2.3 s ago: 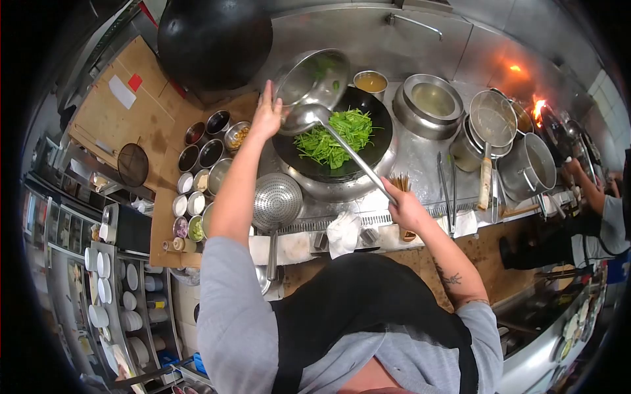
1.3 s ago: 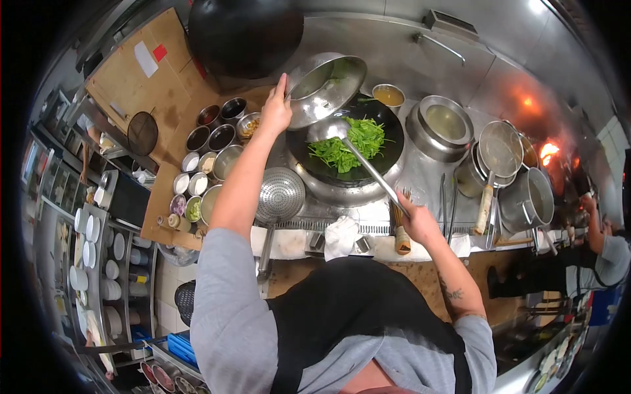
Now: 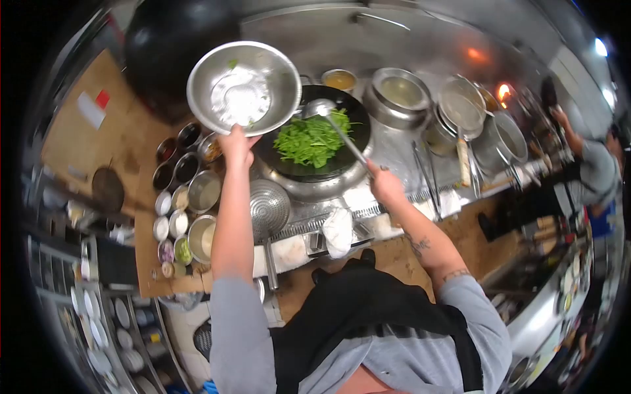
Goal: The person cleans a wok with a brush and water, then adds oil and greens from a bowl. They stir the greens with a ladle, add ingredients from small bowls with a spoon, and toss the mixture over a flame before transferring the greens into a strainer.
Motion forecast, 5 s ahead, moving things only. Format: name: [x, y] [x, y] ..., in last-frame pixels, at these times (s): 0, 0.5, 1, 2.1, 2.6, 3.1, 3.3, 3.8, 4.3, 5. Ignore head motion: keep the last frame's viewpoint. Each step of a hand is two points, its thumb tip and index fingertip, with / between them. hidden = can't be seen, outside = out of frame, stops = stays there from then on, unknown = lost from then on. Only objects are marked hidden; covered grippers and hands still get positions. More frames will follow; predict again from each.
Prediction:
large steel mixing bowl: [244, 89] [454, 170] [537, 356] [534, 367] [534, 367] [534, 367] [534, 367] [534, 367] hidden hidden
long steel ladle: [345, 139] [349, 150] [353, 161] [353, 161] [371, 139] [506, 121] [506, 120] [510, 108] [405, 133] [244, 151]
left hand: [241, 124]/[233, 118] [401, 183]/[402, 180] [530, 336]/[528, 334] [392, 271]/[398, 258] [339, 258]/[346, 246] [374, 230]/[376, 221] [384, 223]/[384, 215] [386, 221]/[385, 214] [362, 250]/[361, 239] [229, 287]/[230, 281]
right hand: [373, 182]/[368, 162] [440, 280]/[452, 269] [468, 346]/[471, 343] [422, 212]/[431, 195] [388, 186]/[385, 179] [500, 136]/[500, 137] [503, 131]/[503, 133] [512, 111]/[516, 115] [446, 155]/[435, 152] [244, 177]/[247, 177]

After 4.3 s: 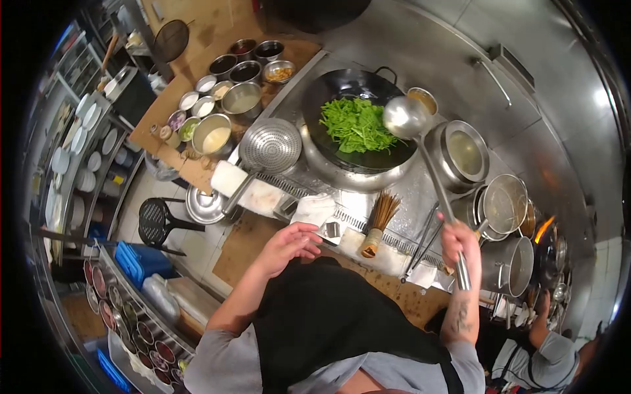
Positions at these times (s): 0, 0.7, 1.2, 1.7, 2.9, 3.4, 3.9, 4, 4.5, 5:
long steel ladle: [434, 179] [294, 89] [277, 90] [275, 85] [337, 140] [360, 160] [401, 190] [404, 193] [400, 168] [295, 114]
small metal spoon: hidden hidden hidden hidden [200, 96] [206, 89] [286, 42] [287, 62] [200, 83] [204, 95]
left hand: [307, 238]/[316, 229] [192, 180]/[197, 176] [178, 153]/[181, 151] [188, 100]/[190, 100] [207, 94]/[208, 99] [201, 87]/[202, 90] [274, 40]/[271, 47] [284, 54]/[276, 60] [199, 80]/[196, 88] [209, 92]/[206, 99]
right hand: [451, 225]/[443, 215] [274, 106]/[276, 108] [257, 99]/[262, 99] [254, 90]/[255, 90] [300, 183]/[311, 176] [326, 201]/[336, 194] [375, 237]/[378, 227] [378, 242]/[386, 231] [373, 216]/[386, 203] [275, 159]/[283, 146]

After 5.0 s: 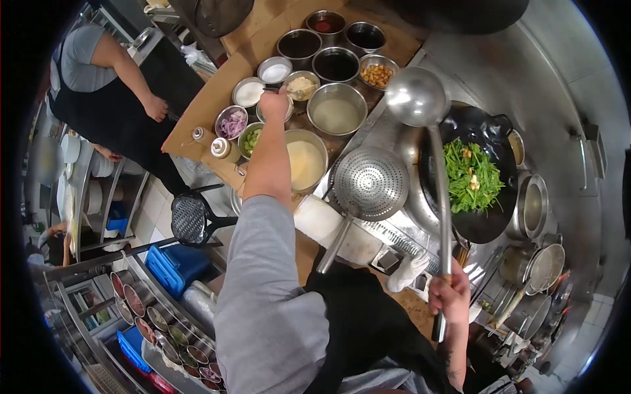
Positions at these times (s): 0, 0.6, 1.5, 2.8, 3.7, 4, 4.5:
long steel ladle: [443, 192] [376, 178] [523, 256] [513, 230] [490, 252] [491, 270] [492, 258]
black wok with loop handles: [470, 173] [470, 173] [470, 173] [470, 173] [480, 201] [487, 200] [500, 203]
pile of leafy greens: [471, 176] [471, 176] [471, 176] [471, 176] [486, 173] [471, 198] [472, 190]
white cloth: [407, 272] [407, 272] [413, 270] [449, 240] [436, 259] [450, 250] [401, 274]
left hand: [284, 87]/[278, 95] [274, 91]/[267, 102] [410, 289]/[403, 273] [463, 234]/[462, 235] [446, 264]/[445, 261] [464, 243]/[460, 245] [407, 279]/[411, 268]
right hand: [436, 282]/[439, 255] [387, 236]/[384, 218] [502, 308]/[507, 285] [490, 274]/[499, 263] [478, 304]/[488, 290] [468, 327]/[480, 314] [473, 293]/[485, 280]

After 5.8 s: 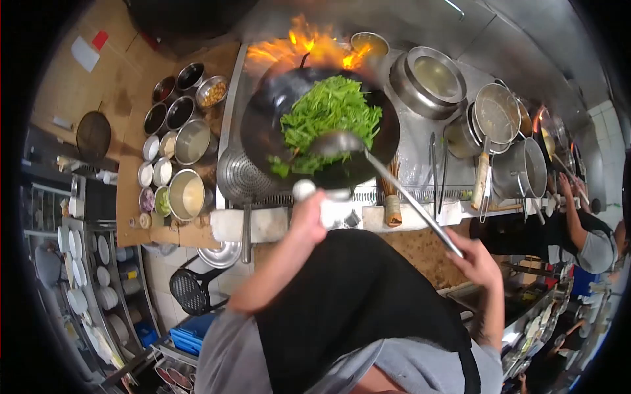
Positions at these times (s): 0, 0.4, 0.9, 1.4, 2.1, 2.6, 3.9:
long steel ladle: [399, 187] [373, 150] [372, 155] [401, 140] [359, 144] [370, 137] [228, 142]
black wok with loop handles: [319, 128] [323, 125] [324, 110] [320, 97] stops
pile of leafy greens: [329, 118] [326, 81] [323, 106] [321, 105] [310, 111] [312, 105] [312, 105]
white cloth: [323, 204] [328, 212] [326, 176] [322, 162] [328, 210] stops
left hand: [327, 179]/[331, 177] [330, 202]/[331, 197] [331, 176]/[335, 175] [319, 150]/[325, 154] [327, 216]/[314, 193] [165, 183]/[166, 181] [145, 155]/[148, 159]
right hand: [449, 248]/[445, 224] [405, 211]/[406, 188] [417, 213]/[415, 192] [408, 199]/[413, 177] [381, 191]/[382, 167] [373, 186]/[381, 166] [220, 204]/[233, 188]

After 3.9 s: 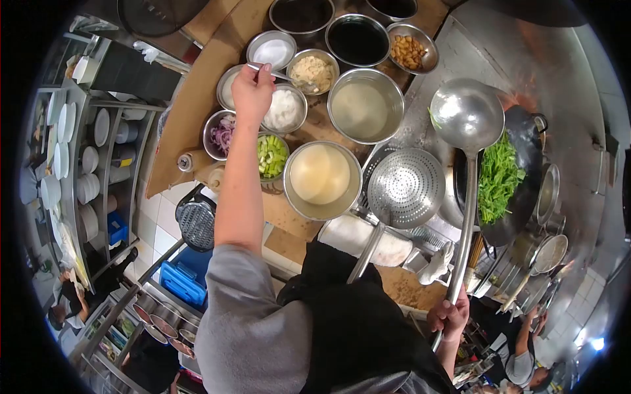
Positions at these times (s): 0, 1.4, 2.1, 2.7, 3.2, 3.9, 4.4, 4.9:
long steel ladle: [468, 212] [448, 214] [451, 220] [451, 229] [567, 293] [515, 264] [538, 238] [520, 276]
pile of leafy greens: [498, 179] [498, 179] [498, 179] [498, 179] [498, 179] [511, 215] [511, 208] [512, 227]
small metal spoon: [276, 75] hidden [280, 59] [337, 32] hidden hidden [416, 266] hidden
white cloth: [437, 263] [437, 263] [437, 263] [437, 263] [437, 263] [446, 263] [448, 289] [473, 246]
left hand: [269, 66]/[269, 73] [290, 56]/[287, 55] [279, 48]/[274, 49] [291, 5]/[287, 21] [286, 59]/[267, 70] [447, 281]/[448, 267] [448, 312]/[459, 295] [492, 250]/[491, 250]
right hand: [447, 302]/[452, 277] [448, 290]/[446, 247] [451, 292]/[450, 253] [449, 291]/[448, 257] [514, 356]/[531, 324] [500, 291]/[510, 275] [518, 260]/[526, 244] [500, 318]/[510, 305]

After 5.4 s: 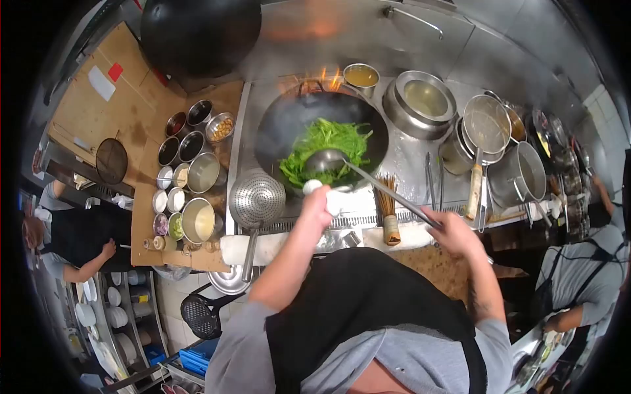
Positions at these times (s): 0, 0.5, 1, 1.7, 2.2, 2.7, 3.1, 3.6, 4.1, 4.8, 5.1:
long steel ladle: [386, 190] [389, 200] [366, 178] [342, 160] [405, 201] [370, 176] [388, 155] [345, 171] [362, 147] [368, 167] [368, 167]
black wok with loop handles: [321, 141] [319, 149] [319, 144] [315, 127] [321, 153] [318, 153] [319, 130] stops
pile of leafy greens: [324, 153] [320, 154] [319, 146] [323, 134] [324, 153] [316, 120] [314, 139] [294, 147] [315, 143] stops
white cloth: [327, 197] [327, 210] [319, 204] [304, 211] [321, 217] [322, 236] [295, 234] [262, 243] [343, 256] [444, 294] [443, 285]
left hand: [328, 189]/[333, 189] [326, 199]/[327, 198] [324, 193]/[327, 194] [301, 195]/[316, 195] [326, 198]/[329, 196] [328, 218]/[330, 216] [295, 215]/[309, 208] [283, 241]/[288, 230] [310, 240]/[320, 235] [403, 250]/[405, 251] [385, 263]/[386, 256]
right hand: [430, 230]/[423, 208] [443, 246]/[434, 221] [400, 242]/[400, 219] [390, 194]/[383, 176] [450, 240]/[445, 220] [403, 234]/[406, 215] [392, 199]/[398, 178] [368, 226]/[369, 203] [380, 193]/[381, 178] [448, 346]/[440, 337] [456, 345]/[452, 340]

